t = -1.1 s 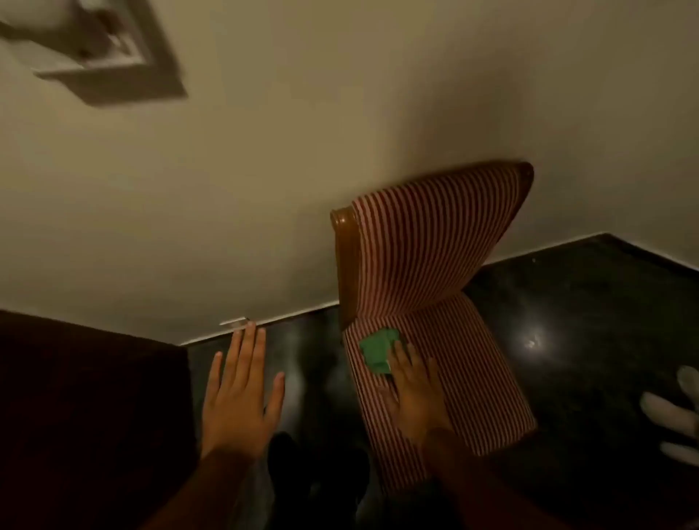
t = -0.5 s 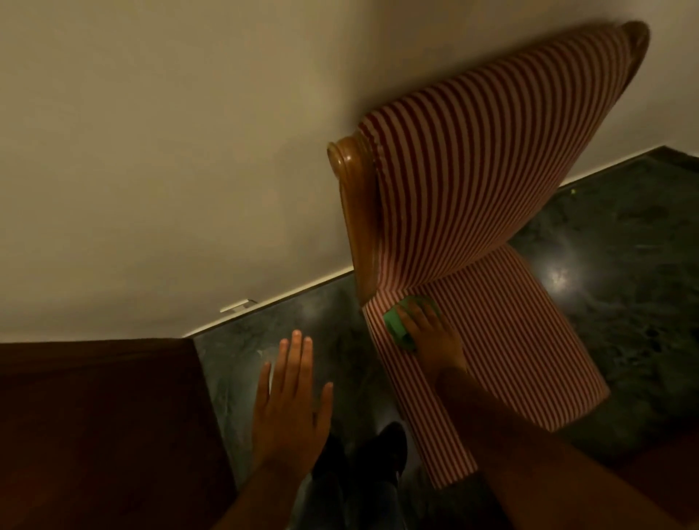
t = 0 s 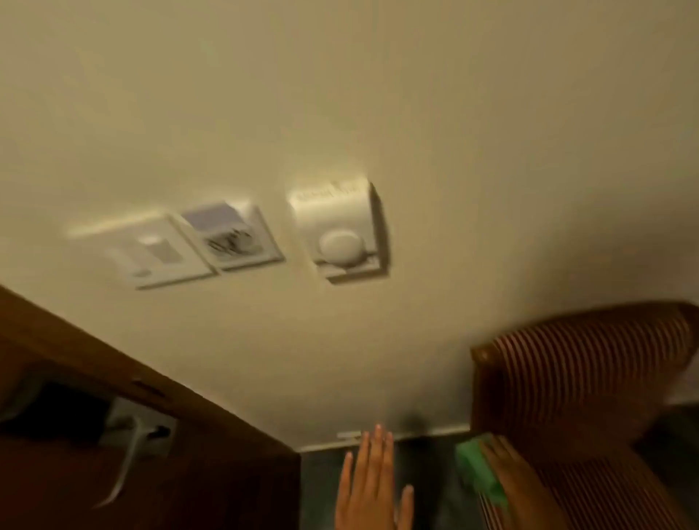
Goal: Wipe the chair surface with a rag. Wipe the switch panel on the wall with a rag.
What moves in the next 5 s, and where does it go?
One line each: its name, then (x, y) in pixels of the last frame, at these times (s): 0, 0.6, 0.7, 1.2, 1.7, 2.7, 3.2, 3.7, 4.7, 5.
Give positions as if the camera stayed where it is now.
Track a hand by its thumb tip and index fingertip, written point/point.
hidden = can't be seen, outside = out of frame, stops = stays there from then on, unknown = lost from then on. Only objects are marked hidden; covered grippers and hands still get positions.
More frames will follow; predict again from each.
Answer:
green cleaning rag: (482, 468) (306, 389) (257, 374) (244, 302) (257, 275) (265, 279) (257, 276) (258, 270) (259, 264) (205, 269)
left hand: (407, 491)/(385, 443) (28, 198)/outside outside (54, 119)/outside (51, 122)/outside (63, 125)/outside (69, 122)/outside (72, 119)/outside (71, 122)/outside (67, 124)/outside
right hand: (509, 469)/(485, 425) (321, 435)/(299, 365) (278, 410)/(236, 323) (242, 330)/(229, 310) (257, 290)/(245, 285) (261, 289)/(250, 286) (249, 286)/(248, 280) (249, 281)/(244, 277) (261, 279)/(247, 275) (202, 287)/(193, 278)

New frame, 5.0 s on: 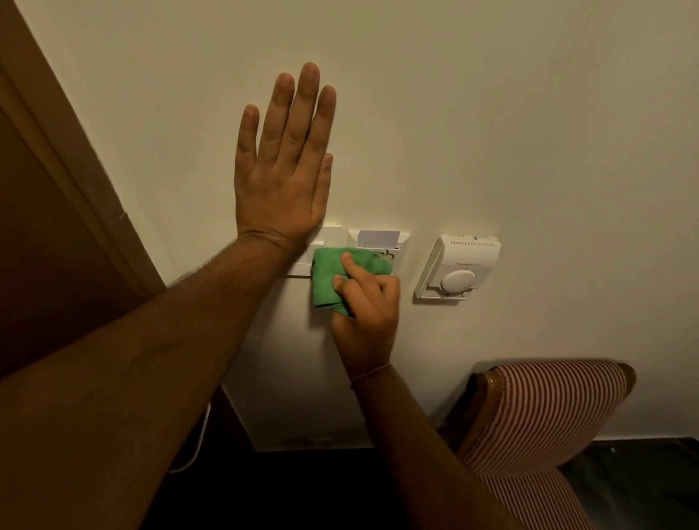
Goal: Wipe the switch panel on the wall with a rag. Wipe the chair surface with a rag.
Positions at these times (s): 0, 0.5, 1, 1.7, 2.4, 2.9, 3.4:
green cleaning rag: (347, 276) (373, 274) (390, 274) (377, 279) (389, 295) (488, 199) (515, 494)
left hand: (324, 153)/(313, 89) (325, 151)/(316, 89) (325, 150)/(315, 87) (325, 151)/(313, 85) (322, 148)/(314, 82) (352, 209)/(325, 130) (431, 469)/(415, 423)
right hand: (353, 291)/(342, 282) (371, 289)/(364, 283) (388, 293)/(383, 286) (370, 293)/(374, 255) (389, 310)/(390, 269) (489, 236)/(507, 162) (522, 517)/(524, 485)

